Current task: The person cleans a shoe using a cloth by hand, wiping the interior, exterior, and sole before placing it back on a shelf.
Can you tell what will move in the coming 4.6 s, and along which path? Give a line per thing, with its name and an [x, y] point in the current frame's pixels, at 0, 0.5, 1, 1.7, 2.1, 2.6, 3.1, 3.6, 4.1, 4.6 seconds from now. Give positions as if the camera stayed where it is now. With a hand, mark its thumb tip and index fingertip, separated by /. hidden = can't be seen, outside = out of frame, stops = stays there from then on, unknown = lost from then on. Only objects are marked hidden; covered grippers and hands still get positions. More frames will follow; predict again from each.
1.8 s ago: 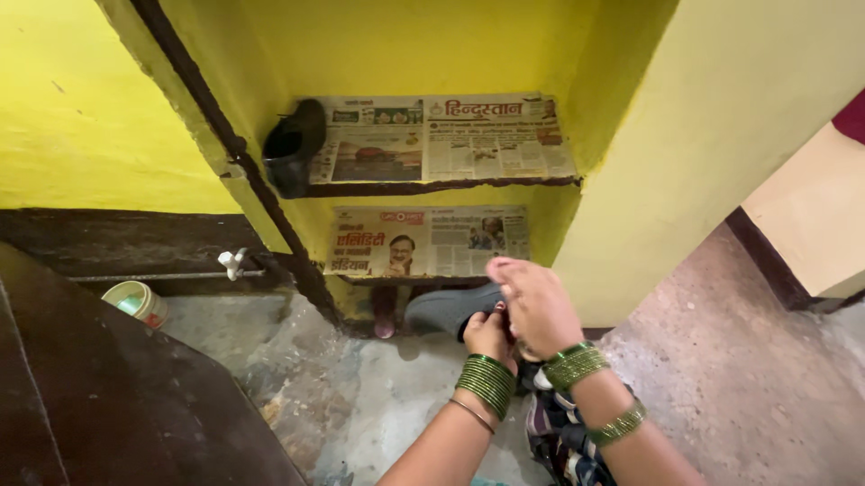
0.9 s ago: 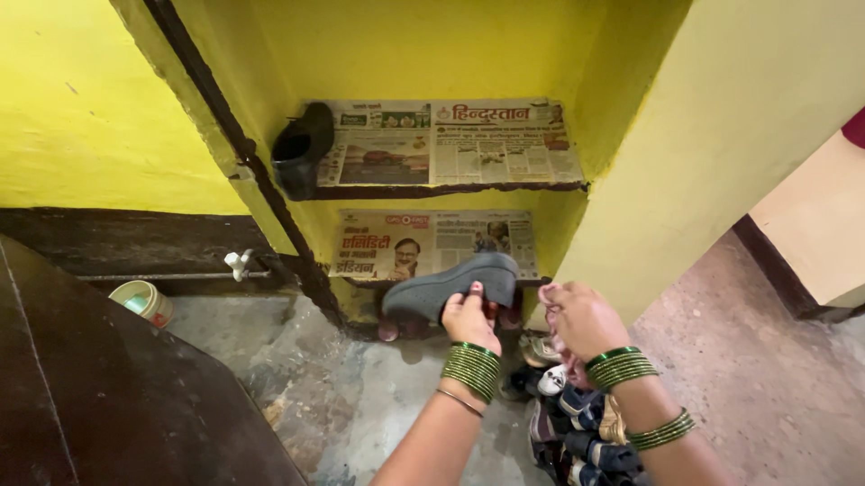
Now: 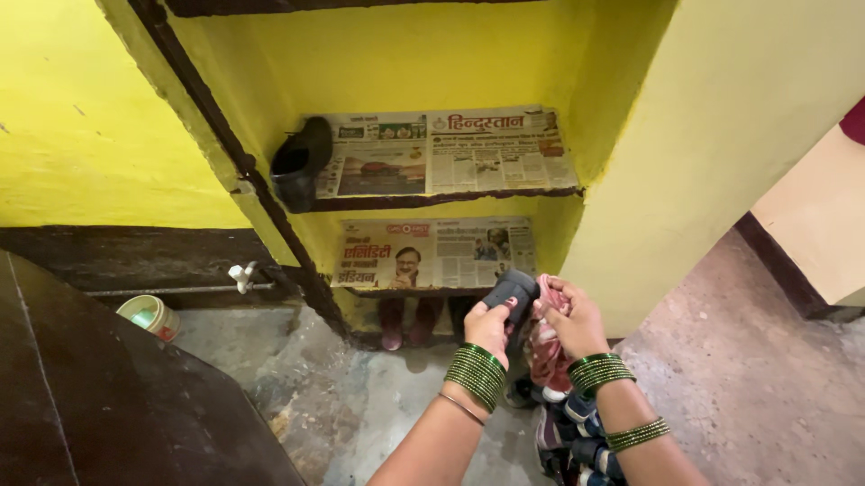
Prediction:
grey perforated slip-on shoe: [508, 297] [495, 290] [499, 285] [514, 267] [511, 277] [530, 280] [533, 283] [530, 283] [510, 280] [510, 255]
pink cloth: [546, 340] [512, 272] [521, 336] [532, 287] [541, 367] [549, 367] [548, 364] [558, 362] [576, 296] [508, 303]
left hand: [513, 299]/[509, 295] [506, 294]/[509, 286] [485, 282]/[482, 281] [496, 265]/[500, 265] [486, 250]/[482, 253] [503, 239]/[509, 240] [484, 276]/[498, 279] [497, 295]/[528, 301] [486, 294]/[507, 290] [481, 292]/[501, 286]
right hand: [539, 305]/[547, 280] [521, 296]/[514, 269] [532, 336]/[526, 311] [526, 316]/[528, 283] [538, 330]/[549, 304] [527, 314]/[548, 298] [546, 295]/[543, 292] [548, 290]/[548, 282] [589, 273]/[602, 258] [495, 337]/[501, 299]

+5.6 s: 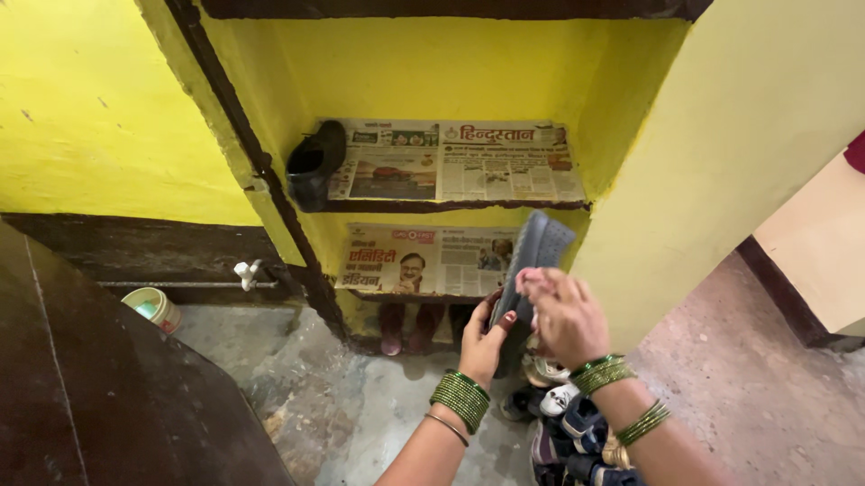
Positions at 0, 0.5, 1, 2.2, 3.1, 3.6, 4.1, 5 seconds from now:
grey perforated slip-on shoe: [530, 270] [524, 272] [522, 266] [504, 280] [507, 271] [522, 290] [536, 301] [507, 320]
pink cloth: [531, 283] [559, 238] [532, 261] [557, 252] [589, 267] [556, 296] [610, 275] [535, 278]
left hand: [511, 315]/[505, 292] [504, 308]/[500, 286] [501, 305]/[498, 284] [477, 294]/[503, 286] [472, 291]/[518, 284] [484, 307]/[522, 305] [496, 327]/[510, 310] [483, 317]/[494, 313]
right hand: [544, 308]/[530, 283] [569, 258]/[563, 239] [541, 275]/[530, 254] [559, 264]/[551, 242] [586, 280]/[588, 264] [556, 306]/[554, 293] [624, 245]/[625, 232] [550, 304]/[532, 282]

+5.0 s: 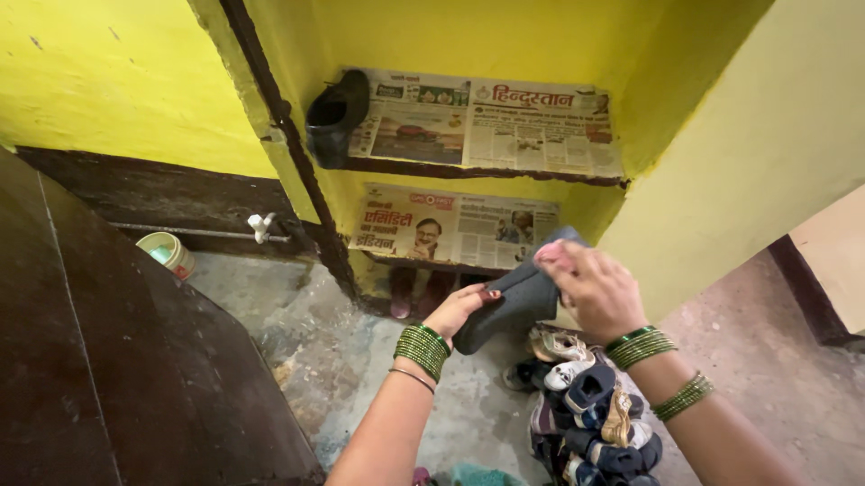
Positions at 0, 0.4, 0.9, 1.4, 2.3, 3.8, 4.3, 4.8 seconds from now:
grey perforated slip-on shoe: [518, 297] [501, 277] [485, 255] [485, 264] [488, 271] [505, 284] [509, 279] [479, 225]
pink cloth: [553, 257] [573, 306] [525, 349] [520, 359] [504, 346] [510, 348] [509, 336] [519, 376]
left hand: [493, 292]/[504, 290] [442, 258]/[474, 268] [496, 311]/[487, 292] [491, 328]/[467, 294] [481, 308]/[453, 294] [468, 308]/[463, 299] [472, 294]/[469, 287] [471, 325]/[453, 307]
right hand: [566, 285]/[550, 261] [574, 278]/[557, 261] [528, 287]/[533, 298] [524, 300]/[531, 317] [498, 298]/[502, 297] [501, 300]/[507, 300] [504, 288]/[510, 288] [528, 328]/[529, 328]

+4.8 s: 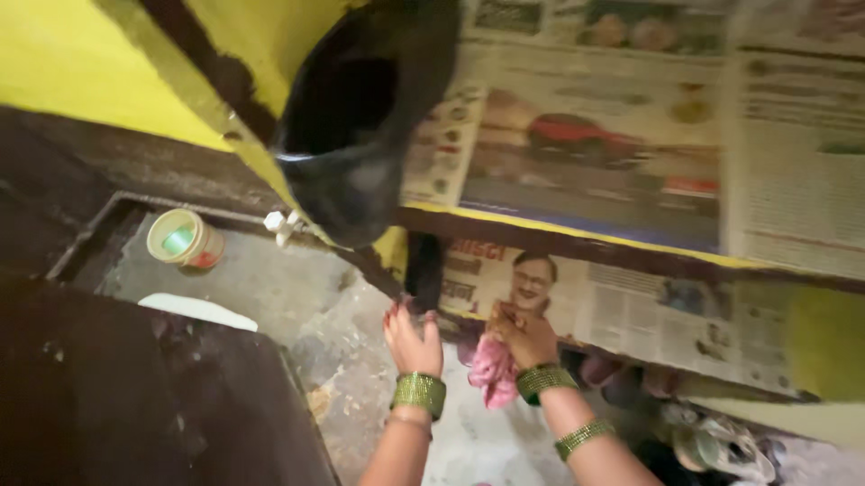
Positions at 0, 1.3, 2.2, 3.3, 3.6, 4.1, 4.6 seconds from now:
grey perforated slip-on shoe: hidden hidden hidden [649, 315] [649, 315] [696, 297] [695, 325]
pink cloth: [492, 369] [513, 333] [548, 353] [590, 383] [605, 363] [632, 326] [642, 354]
left hand: [431, 317]/[409, 298] [504, 327]/[502, 307] [543, 320]/[555, 326] [585, 359]/[575, 340] [584, 357]/[577, 336] [569, 358]/[566, 340] [534, 384]/[534, 368]
right hand: [495, 312]/[500, 309] [520, 312]/[537, 292] [546, 340]/[569, 311] [593, 366]/[623, 350] [612, 343]/[643, 329] [657, 301]/[675, 301] [665, 328]/[664, 329]

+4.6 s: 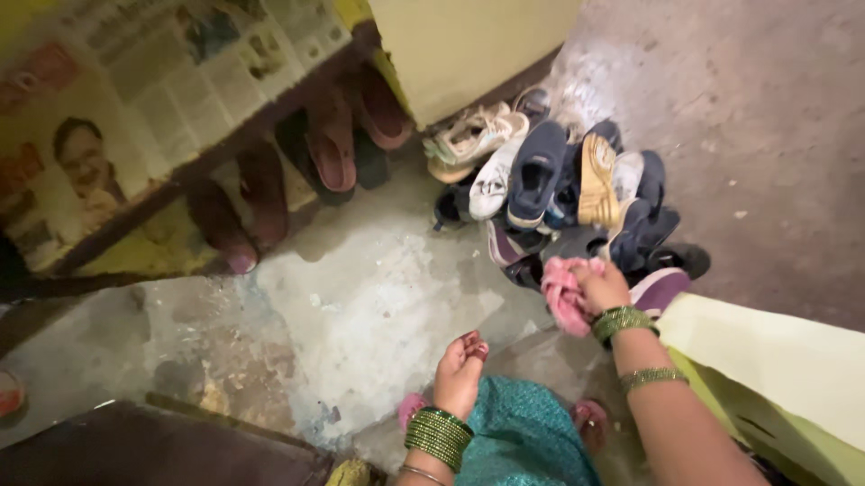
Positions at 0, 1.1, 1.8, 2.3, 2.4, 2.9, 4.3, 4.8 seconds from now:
grey perforated slip-on shoe: [573, 247] [489, 305] [504, 289] [520, 282] [529, 290] [536, 269] [470, 284] [464, 269]
pink cloth: [566, 293] [519, 405] [545, 301] [559, 296] [562, 298] [572, 291] [495, 223] [541, 288]
left hand: [480, 347]/[478, 333] [504, 333]/[462, 309] [500, 306]/[485, 275] [502, 289]/[486, 264] [511, 293]/[477, 264] [518, 273]/[525, 271] [502, 274]/[503, 244] [480, 276]/[477, 237]
right hand: [577, 265]/[578, 267] [524, 397]/[522, 367] [524, 301]/[546, 273] [549, 277]/[548, 269] [553, 281]/[553, 272] [559, 287]/[562, 267] [515, 243]/[511, 204] [554, 283]/[537, 265]

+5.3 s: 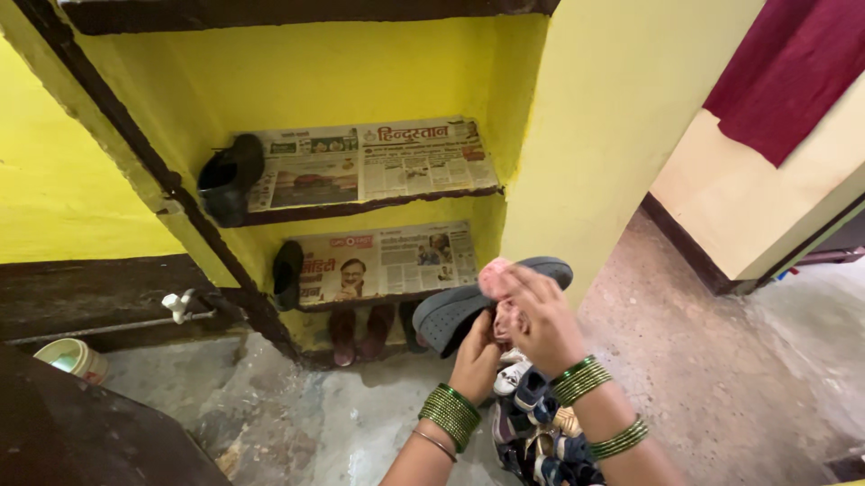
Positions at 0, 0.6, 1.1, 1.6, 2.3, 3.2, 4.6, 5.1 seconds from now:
grey perforated slip-on shoe: [476, 300] [485, 301] [491, 309] [481, 321] [437, 300] [458, 298] [475, 309] [507, 313]
pink cloth: [500, 290] [593, 318] [567, 343] [570, 349] [451, 284] [533, 305] [545, 342] [555, 329]
left hand: [496, 342]/[500, 304] [490, 334]/[484, 300] [461, 305]/[464, 317] [463, 316]/[461, 323] [485, 344]/[488, 328] [466, 316]/[461, 315] [447, 306]/[444, 320] [473, 323]/[478, 325]
right hand: [518, 307]/[511, 272] [597, 302]/[592, 282] [557, 319]/[564, 300] [564, 328]/[577, 307] [465, 303]/[446, 274] [544, 316]/[527, 294] [537, 311]/[551, 299] [547, 293]/[564, 291]

